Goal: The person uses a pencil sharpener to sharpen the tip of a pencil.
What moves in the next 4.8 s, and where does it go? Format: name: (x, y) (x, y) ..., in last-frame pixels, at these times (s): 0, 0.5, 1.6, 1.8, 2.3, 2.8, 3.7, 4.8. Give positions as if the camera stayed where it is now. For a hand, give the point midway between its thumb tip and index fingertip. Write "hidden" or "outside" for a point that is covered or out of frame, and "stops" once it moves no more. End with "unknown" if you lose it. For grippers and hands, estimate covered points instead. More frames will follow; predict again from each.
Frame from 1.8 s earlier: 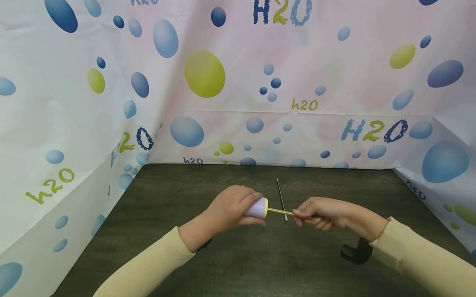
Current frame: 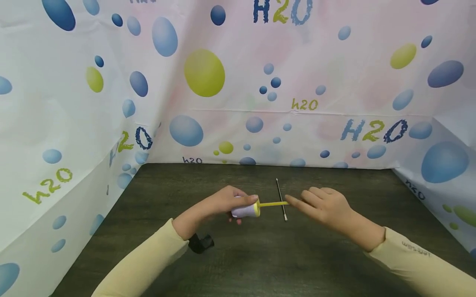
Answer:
lavender pencil sharpener with yellow lid: (246, 210) (253, 208) (249, 200) (251, 202) (244, 216) (255, 202) (251, 202) (248, 203)

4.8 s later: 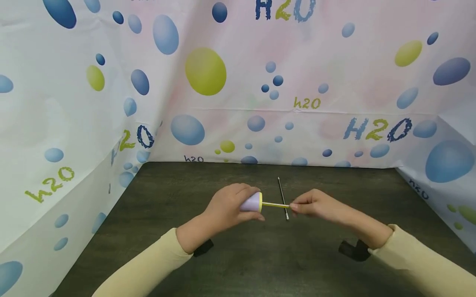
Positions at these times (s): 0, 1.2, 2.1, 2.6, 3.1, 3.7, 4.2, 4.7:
yellow striped pencil: (283, 206) (290, 207) (289, 208) (282, 199) (285, 208) (283, 196) (286, 208) (282, 204)
left hand: (261, 208) (259, 204) (259, 208) (252, 200) (257, 207) (253, 201) (257, 209) (255, 205)
right hand: (290, 211) (300, 213) (299, 217) (293, 197) (290, 216) (297, 196) (296, 210) (291, 208)

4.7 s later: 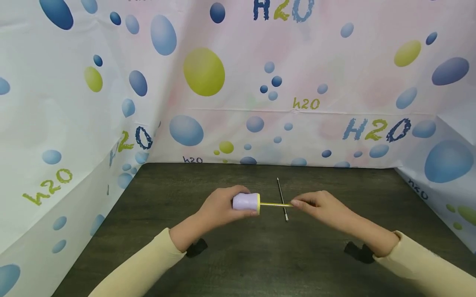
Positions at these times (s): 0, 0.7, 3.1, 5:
yellow striped pencil: (281, 205) (283, 213) (287, 209) (285, 213)
right hand: (289, 209) (291, 223) (292, 212) (292, 222)

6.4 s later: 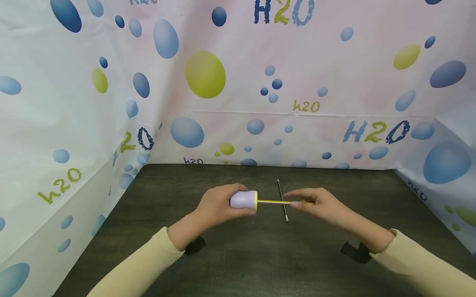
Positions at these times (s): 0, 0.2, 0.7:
lavender pencil sharpener with yellow lid: (244, 200) (244, 210) (251, 210)
yellow striped pencil: (280, 202) (279, 209) (285, 212)
right hand: (287, 207) (288, 211) (292, 217)

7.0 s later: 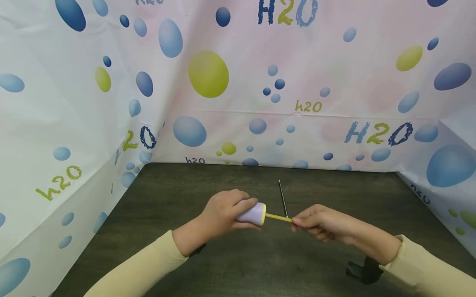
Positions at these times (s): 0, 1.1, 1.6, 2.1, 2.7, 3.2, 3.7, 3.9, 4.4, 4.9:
lavender pencil sharpener with yellow lid: (253, 214) (249, 211) (249, 209) (248, 208) (246, 217) (244, 207) (244, 218) (248, 217) (244, 220) (250, 215)
yellow striped pencil: (286, 219) hidden (283, 217) (283, 210) (282, 219) (280, 210) (279, 220) (281, 221) (278, 215) (279, 215)

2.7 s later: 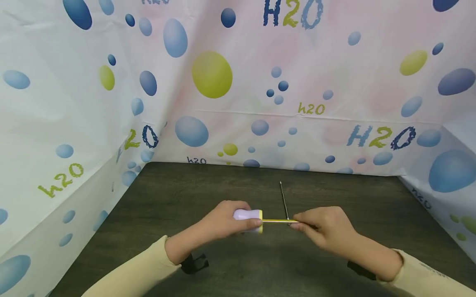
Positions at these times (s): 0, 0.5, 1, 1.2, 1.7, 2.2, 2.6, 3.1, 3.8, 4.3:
lavender pencil sharpener with yellow lid: (248, 219) (246, 209) (246, 219) (250, 218) (246, 222) (252, 216) (248, 213) (250, 215) (251, 213) (244, 208)
yellow striped pencil: (284, 221) (283, 212) (282, 222) (283, 223) (281, 217) (282, 217) (283, 217) (284, 221) (284, 222) hidden
left hand: (257, 225) (255, 217) (255, 225) (255, 222) (253, 222) (259, 223) (255, 219) (256, 221) (255, 216) (250, 211)

